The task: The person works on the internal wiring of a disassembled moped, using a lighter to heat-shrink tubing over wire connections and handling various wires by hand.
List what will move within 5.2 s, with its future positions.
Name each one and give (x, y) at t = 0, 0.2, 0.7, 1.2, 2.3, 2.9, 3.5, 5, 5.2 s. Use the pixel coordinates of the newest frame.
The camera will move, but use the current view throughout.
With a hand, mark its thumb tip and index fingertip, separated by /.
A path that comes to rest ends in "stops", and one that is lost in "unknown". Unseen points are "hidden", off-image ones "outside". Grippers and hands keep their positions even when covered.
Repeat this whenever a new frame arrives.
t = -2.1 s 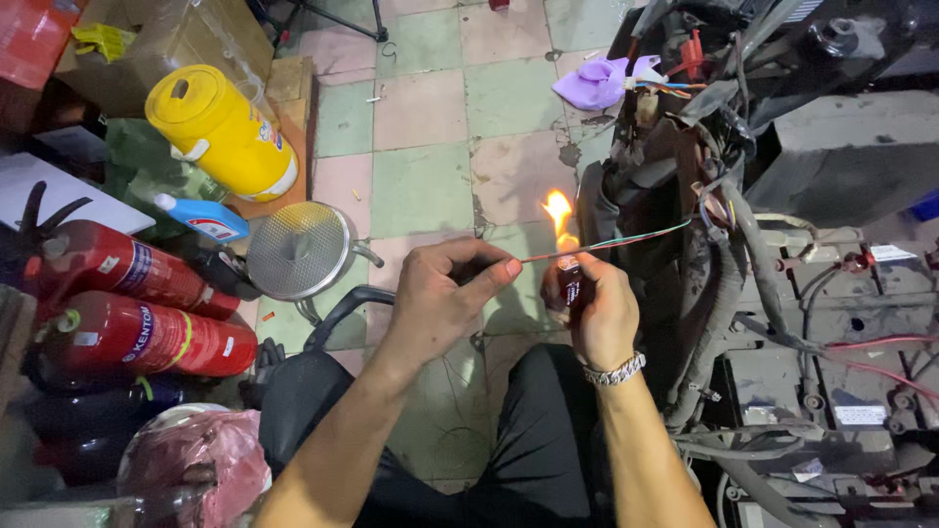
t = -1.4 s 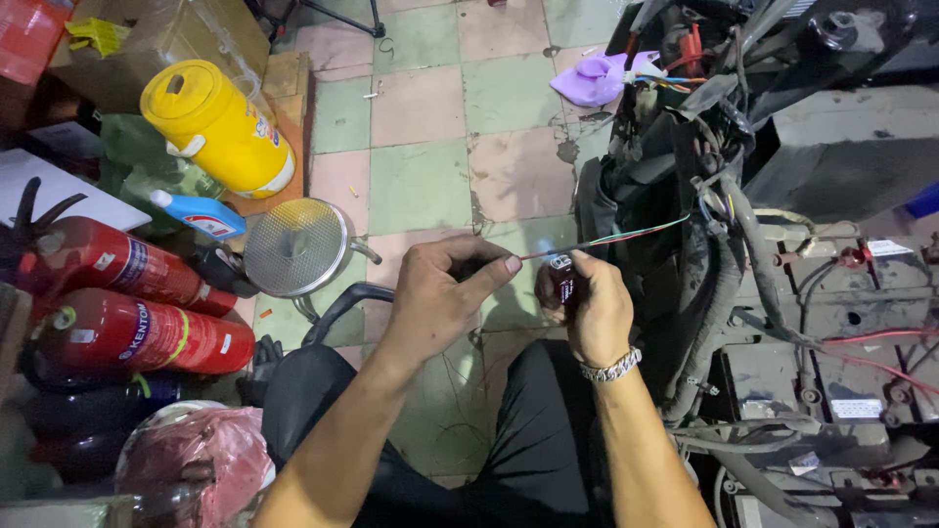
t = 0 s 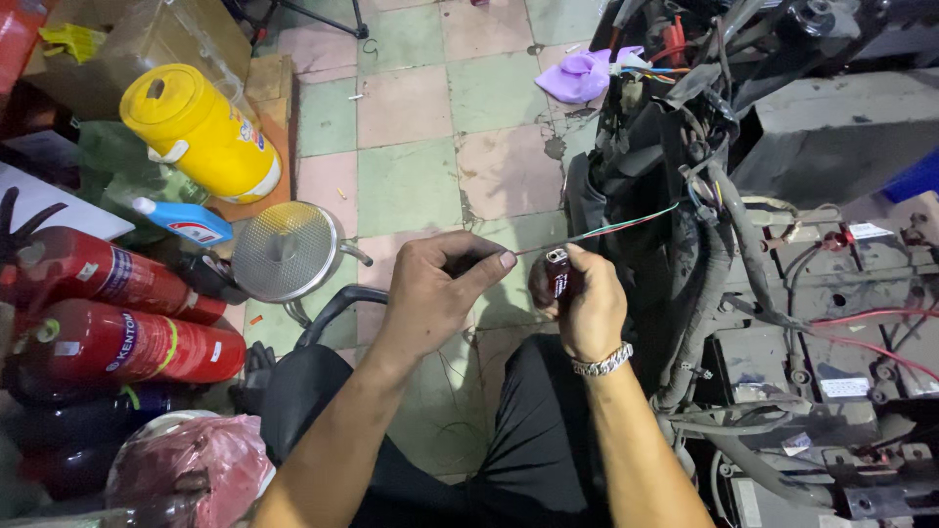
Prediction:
red lighter: (559, 276) (564, 275) (562, 273) (565, 274) (563, 287) (670, 318) outside hidden hidden
thin red and green wires: (587, 235) (589, 233) (590, 235) (595, 235) (598, 238) (668, 272) (910, 500) hidden hidden
left hand: (510, 260)/(505, 259) (512, 261)/(508, 259) (513, 262)/(509, 260) (513, 263)/(510, 262) (517, 266)/(511, 266) (608, 355)/(595, 355) outside outside outside
right hand: (582, 246)/(554, 285) (585, 242)/(554, 285) (583, 245)/(553, 289) (586, 244)/(557, 281) (595, 257)/(557, 273) (641, 299)/(637, 319) outside (776, 462)/(777, 467) (772, 457)/(783, 468)

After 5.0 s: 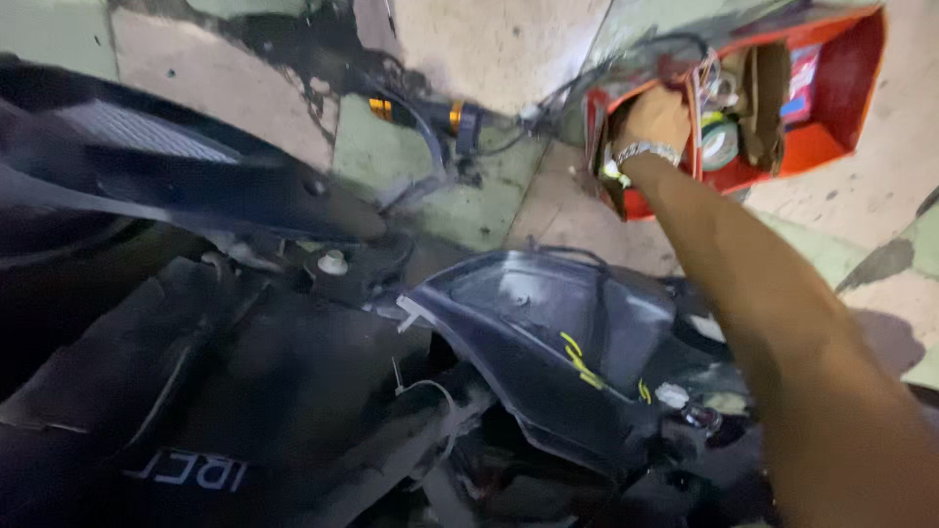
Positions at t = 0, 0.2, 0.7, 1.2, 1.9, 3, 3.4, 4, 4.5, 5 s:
short black heat-shrink tube: hidden hidden (668, 229) hidden hidden hidden hidden outside hidden hidden
left hand: (688, 507)/(684, 505) (686, 501)/(683, 500) outside outside unknown
right hand: (635, 110)/(641, 113) (627, 109)/(649, 106) (645, 254)/(650, 247) unknown

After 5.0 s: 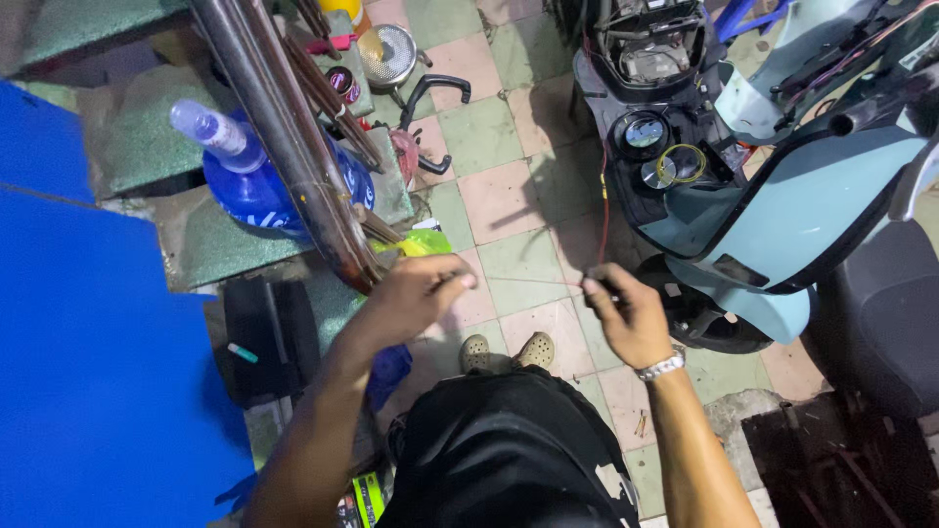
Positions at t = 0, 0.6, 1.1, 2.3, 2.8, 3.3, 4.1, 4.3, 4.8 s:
red lighter: (621, 305) (658, 311) (637, 336) (647, 324) (654, 325) (660, 322) (676, 306) (674, 303) (689, 300)
thin red and green wires: (599, 264) (620, 217) (587, 235) (597, 261) (611, 256) (616, 257) (611, 253) (617, 258) (622, 257)
short black heat-shrink tube: hidden (648, 273) (643, 264) (666, 248) (668, 248) (678, 248) (645, 252) (637, 262) (630, 267)
left hand: (476, 287)/(474, 285) (622, 229)/(635, 226) (585, 290)/(587, 285) (604, 285)/(605, 277) (610, 278)/(609, 273) (610, 279)/(607, 276) (612, 278)/(605, 275) (618, 276)/(614, 272) (621, 275)/(622, 271)
right hand: (580, 290)/(581, 286) (636, 284)/(630, 289) (642, 278)/(625, 274) (674, 260)/(647, 255) (664, 263)/(642, 262) (675, 259)/(652, 257) (637, 272)/(641, 260) (656, 255)/(644, 253) (641, 273)/(645, 264)

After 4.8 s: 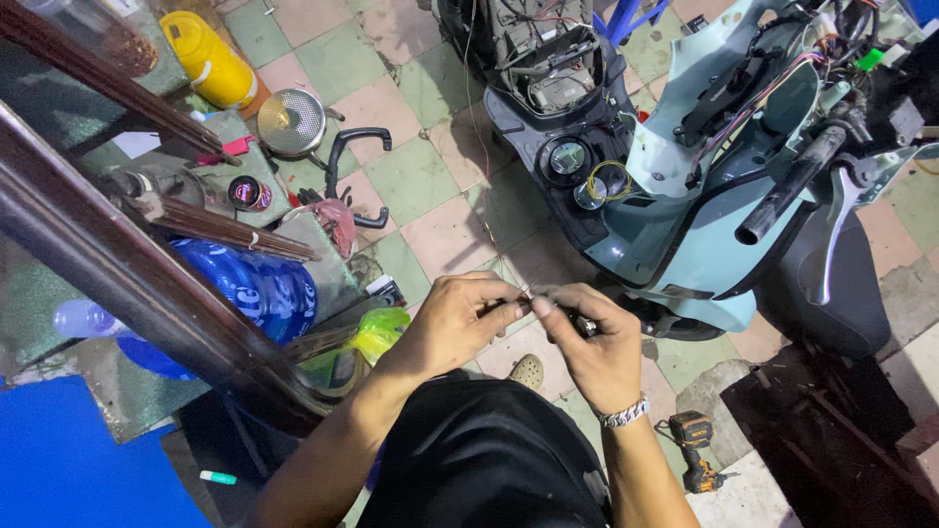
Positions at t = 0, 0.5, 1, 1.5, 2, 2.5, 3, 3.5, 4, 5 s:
red lighter: (584, 324) (696, 341) (626, 359) (593, 326) (570, 330) (547, 334) (525, 387) (501, 324) hidden hidden
thin red and green wires: (521, 293) (552, 295) (551, 274) (528, 293) (506, 294) (473, 281) (447, 323) (422, 283) (433, 224) (479, 97)
left hand: (523, 310)/(526, 305) (516, 302)/(517, 289) (521, 309)/(524, 297) (496, 293)/(501, 281) (487, 295)/(503, 285) (485, 328)/(498, 308) (450, 344)/(457, 329) (421, 316)/(419, 309) (421, 288)/(417, 284) (407, 226)/(404, 225)
right hand: (538, 307)/(541, 297) (675, 291)/(672, 300) (666, 324)/(670, 289) (554, 308)/(557, 283) (515, 307)/(525, 297) (511, 323)/(515, 323) (488, 396)/(495, 409) (470, 324)/(466, 331) (460, 206)/(456, 211) (497, 73)/(496, 80)

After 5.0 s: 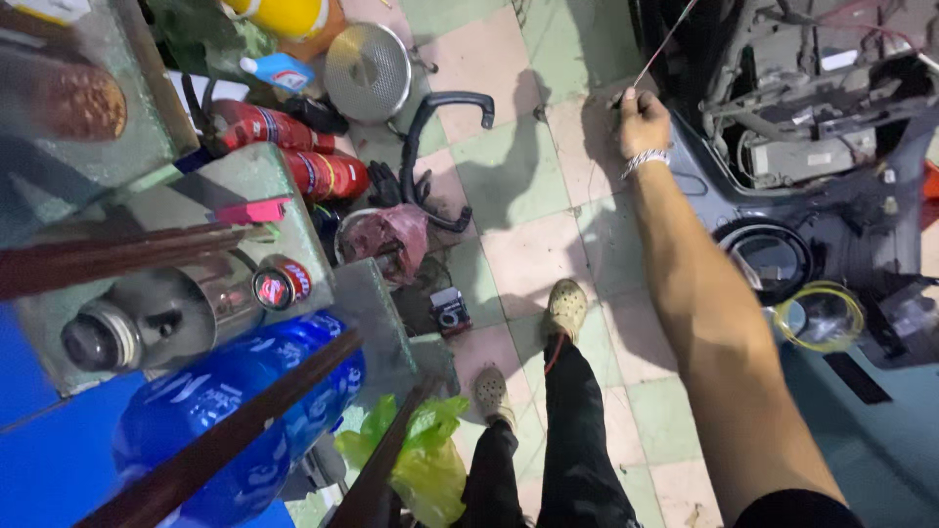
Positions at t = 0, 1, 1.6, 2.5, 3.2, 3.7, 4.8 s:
thin red and green wires: (594, 183) outside outside outside outside outside outside
left hand: (454, 487)/(449, 471) outside outside outside outside outside outside
right hand: (630, 94)/(625, 102) outside outside outside outside outside outside

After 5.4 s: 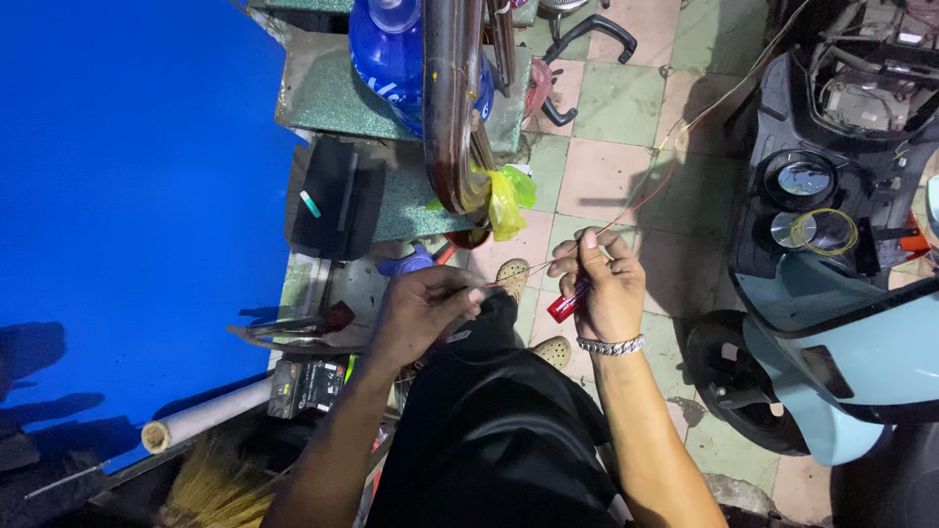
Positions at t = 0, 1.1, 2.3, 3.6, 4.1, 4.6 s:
red lighter: (568, 304) (587, 306) (566, 299) (560, 327) (553, 336) (551, 342)
thin red and green wires: (606, 227) (601, 222) (609, 225) (589, 241) (588, 246) (590, 252)
left hand: (476, 296)/(480, 285) (490, 302)/(489, 278) (500, 301)/(498, 284) (516, 291)/(513, 280) (525, 290)/(526, 275) (529, 294)/(532, 276)
right hand: (591, 236)/(580, 239) (584, 233)/(583, 247) (593, 230)/(588, 235) (562, 255)/(552, 265) (555, 266)/(546, 278) (555, 270)/(545, 280)

